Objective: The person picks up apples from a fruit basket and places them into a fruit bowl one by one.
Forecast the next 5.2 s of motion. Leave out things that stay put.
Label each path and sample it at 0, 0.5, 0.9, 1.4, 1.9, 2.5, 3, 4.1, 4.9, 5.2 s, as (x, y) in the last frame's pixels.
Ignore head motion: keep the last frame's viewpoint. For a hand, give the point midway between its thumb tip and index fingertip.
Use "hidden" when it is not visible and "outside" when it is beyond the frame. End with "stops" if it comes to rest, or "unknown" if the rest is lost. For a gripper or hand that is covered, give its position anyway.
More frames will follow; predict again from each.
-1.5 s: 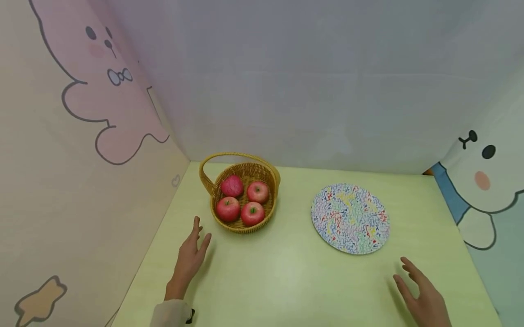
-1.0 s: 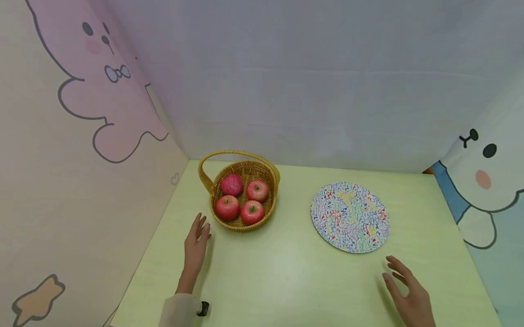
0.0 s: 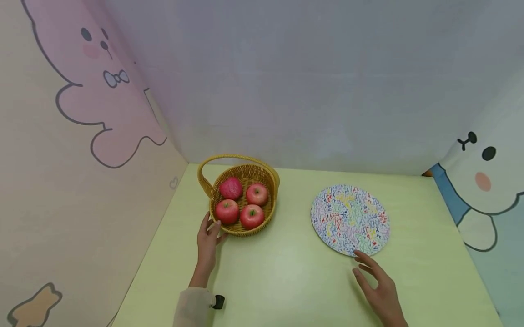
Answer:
right hand: (353, 261) (326, 249) (305, 243) (290, 230) (271, 222) (252, 215) (246, 211) (230, 206) (225, 209) (224, 211)

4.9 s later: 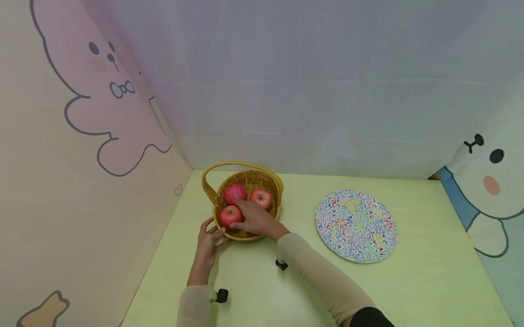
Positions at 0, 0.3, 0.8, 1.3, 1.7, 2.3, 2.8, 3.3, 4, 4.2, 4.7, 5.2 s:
red apple: (232, 217) (232, 217) (231, 217) (230, 217) (230, 218) (232, 213) (238, 212) (254, 214) (291, 216) (306, 215) (336, 212) (360, 211)
right hand: (229, 214) (228, 216) (227, 216) (227, 217) (227, 217) (229, 211) (234, 211) (250, 212) (288, 216) (302, 215) (334, 211) (359, 209)

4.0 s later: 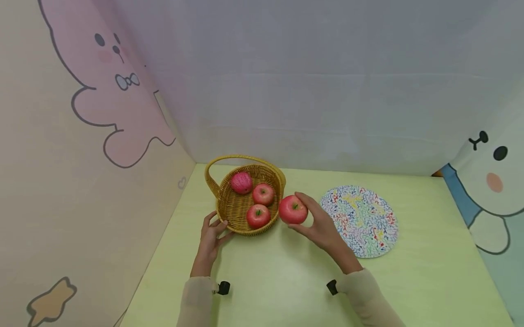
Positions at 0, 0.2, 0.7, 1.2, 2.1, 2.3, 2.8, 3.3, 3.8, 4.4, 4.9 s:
red apple: (293, 210) (307, 209) (337, 207) (362, 207) (370, 202) stops
right hand: (290, 211) (304, 210) (336, 207) (361, 205) (370, 200) (371, 200) (371, 200) (374, 199) (372, 196) (343, 202) (320, 205)

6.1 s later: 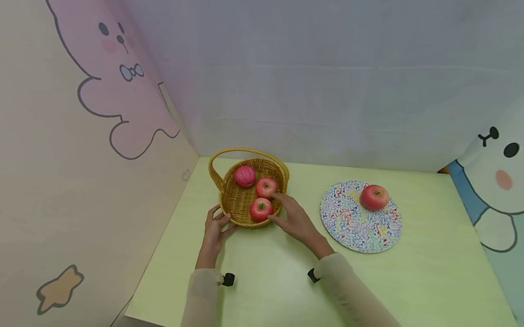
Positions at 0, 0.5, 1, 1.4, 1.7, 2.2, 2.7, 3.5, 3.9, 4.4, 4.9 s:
red apple: (261, 210) (261, 210) (261, 211) (260, 210) (258, 210) (258, 208) (258, 207) (261, 206) (266, 207) (286, 208) (321, 212)
right hand: (269, 207) (261, 208) (260, 211) (261, 217) (258, 214) (256, 211) (256, 206) (259, 203) (264, 205) (285, 207) (321, 211)

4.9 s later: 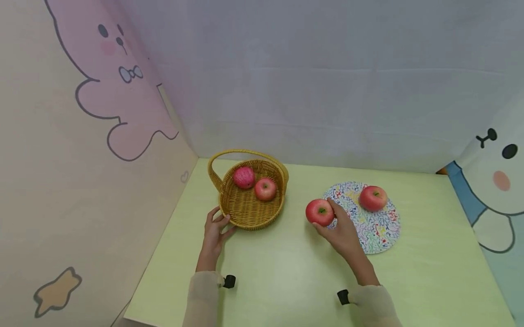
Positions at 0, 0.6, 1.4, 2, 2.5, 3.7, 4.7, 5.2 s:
red apple: (320, 213) (370, 221) (375, 228) stops
right hand: (320, 212) (369, 219) (376, 225) (380, 226) (381, 227) (375, 222) (327, 218) (296, 214)

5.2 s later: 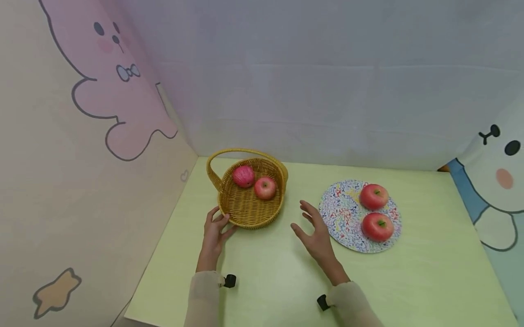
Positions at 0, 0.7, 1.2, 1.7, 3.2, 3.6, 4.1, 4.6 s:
right hand: (296, 213) (273, 201) (267, 190) (261, 185) (266, 185) (265, 185) (261, 187) (255, 184)

